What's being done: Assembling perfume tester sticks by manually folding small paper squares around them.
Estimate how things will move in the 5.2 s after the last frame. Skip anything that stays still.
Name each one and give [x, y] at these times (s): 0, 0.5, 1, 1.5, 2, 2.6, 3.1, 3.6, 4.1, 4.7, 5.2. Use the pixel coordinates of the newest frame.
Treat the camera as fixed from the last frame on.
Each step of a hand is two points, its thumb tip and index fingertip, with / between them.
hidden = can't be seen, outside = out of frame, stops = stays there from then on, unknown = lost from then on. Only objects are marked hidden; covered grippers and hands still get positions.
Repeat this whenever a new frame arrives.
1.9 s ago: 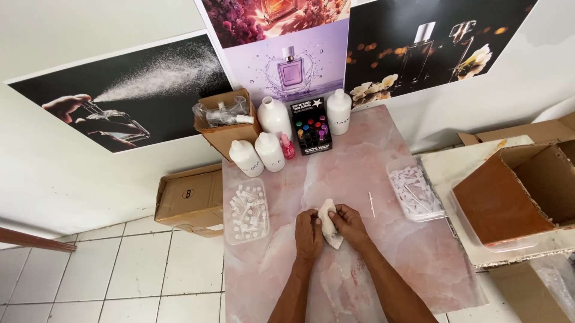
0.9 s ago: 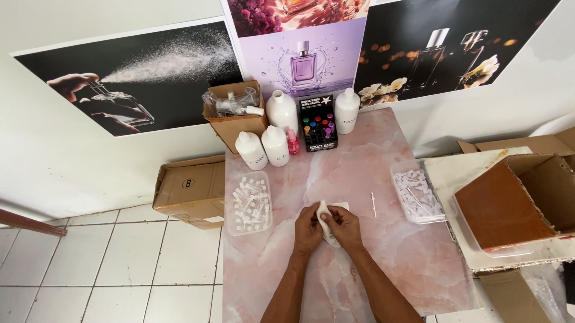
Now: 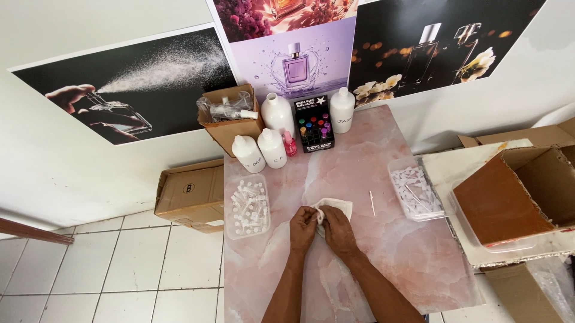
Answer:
white paper tissue: [332, 208] [323, 221] [322, 219] [320, 222] [322, 226] [321, 221] [321, 209] [319, 217] [323, 219] [318, 216] [321, 214]

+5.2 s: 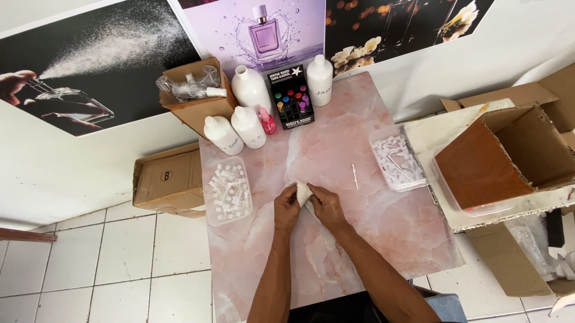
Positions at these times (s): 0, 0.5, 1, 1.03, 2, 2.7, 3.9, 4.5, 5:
small clear vial: hidden hidden hidden hidden [300, 196] hidden hidden hidden [289, 192]
left hand: [305, 192]/[304, 185] [302, 193]/[301, 184] [304, 193]/[303, 188] [304, 193]/[303, 188] [306, 194]/[305, 185] [309, 198]/[306, 190] [304, 199]/[304, 192] [294, 189]/[294, 185] [288, 189]/[285, 185]
right hand: [310, 195]/[306, 183] [307, 197]/[304, 189] [304, 196]/[303, 189] [304, 196]/[303, 189] [315, 189]/[308, 194] [312, 188]/[312, 187] [309, 192]/[309, 189] [298, 201]/[296, 184] [315, 186]/[309, 189]

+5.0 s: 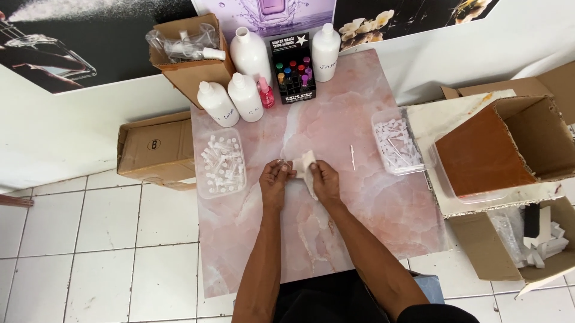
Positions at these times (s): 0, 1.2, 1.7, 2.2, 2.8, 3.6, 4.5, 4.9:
white paper tissue: [306, 170] [281, 165] [289, 164] [295, 161] [291, 172] [301, 173] [303, 176] [303, 177]
left hand: [286, 165]/[283, 161] [294, 173]/[290, 163] [295, 170]/[292, 163] [289, 171]/[289, 161] [289, 170]/[293, 165] [296, 172]/[294, 167] [298, 174]/[293, 163] [298, 173]/[293, 161]
right hand: [313, 164]/[307, 167] [290, 171]/[289, 158] [288, 163]/[293, 161] [295, 167]/[291, 158] [295, 170]/[292, 160] [301, 174]/[302, 166] [302, 169]/[297, 165] [302, 169]/[299, 171]

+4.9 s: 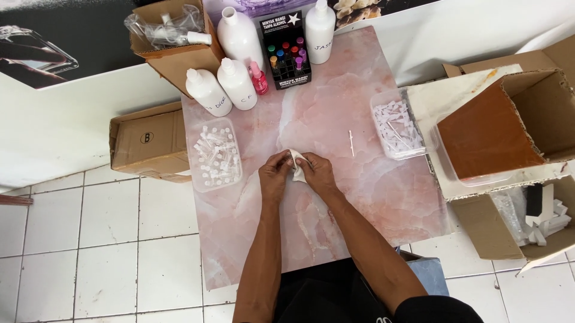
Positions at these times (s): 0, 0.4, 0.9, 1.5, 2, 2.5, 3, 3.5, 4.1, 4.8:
white paper tissue: [298, 166] [298, 160] [307, 151] [314, 150] stops
thin white stick: [351, 144] [351, 144] [351, 144] [351, 144] [351, 144] [351, 144] [351, 144] [351, 144] [344, 137] [311, 159]
small clear vial: [288, 161] [286, 160] [283, 160] [280, 166] [299, 160] [302, 159] [304, 156] [293, 152] [304, 158] [293, 161]
left hand: [293, 161]/[288, 150] [294, 162]/[292, 153] [285, 159]/[278, 154] [284, 159]/[278, 155] [305, 156]/[300, 151] [311, 157]/[303, 150] [314, 161]/[299, 144] [304, 144]/[291, 136] [312, 157]/[306, 148] [299, 164]/[293, 152]
right hand: [297, 157]/[295, 159] [297, 156]/[295, 157] [318, 139]/[311, 140] [299, 168]/[297, 160] [316, 166]/[310, 158] [316, 167]/[315, 160] [319, 164]/[316, 157] [342, 152]/[338, 147] [349, 150]/[352, 146] [318, 162]/[311, 159]

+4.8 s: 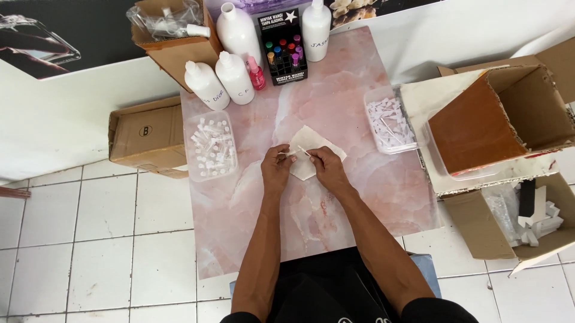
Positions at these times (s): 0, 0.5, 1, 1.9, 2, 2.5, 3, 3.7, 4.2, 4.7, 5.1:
thin white stick: [305, 152] [306, 154] [298, 154] [294, 151] [294, 148] [292, 150] [292, 153] stops
left hand: [294, 157]/[288, 145] [290, 155]/[286, 148] [293, 155]/[292, 147] [280, 149]/[285, 145] [278, 149]/[286, 146] [271, 147]/[282, 145] [287, 154]/[285, 145] stops
right hand: [312, 155]/[306, 152] [313, 157]/[306, 153] [304, 153]/[302, 150] [302, 151]/[299, 149] [302, 152]/[299, 149] [304, 151]/[299, 153] [300, 153]/[299, 154] [299, 154]/[297, 157] [300, 155]/[299, 156] [305, 152]/[298, 153] [305, 153]/[298, 153]

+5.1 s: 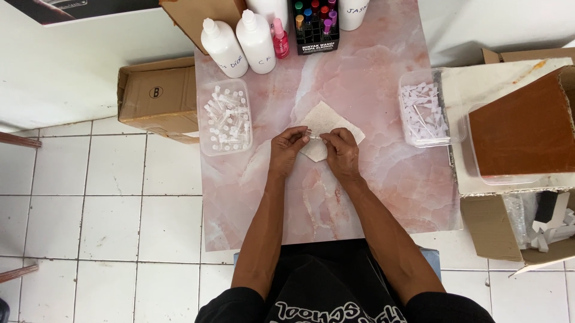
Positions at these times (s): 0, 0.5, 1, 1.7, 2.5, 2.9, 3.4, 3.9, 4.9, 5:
left hand: [311, 138]/[307, 126] [308, 137]/[306, 125] [309, 136]/[308, 124] [308, 135]/[307, 125] [301, 131]/[302, 124] [302, 133]/[301, 122] [308, 132]/[304, 124] [308, 135]/[304, 123] stops

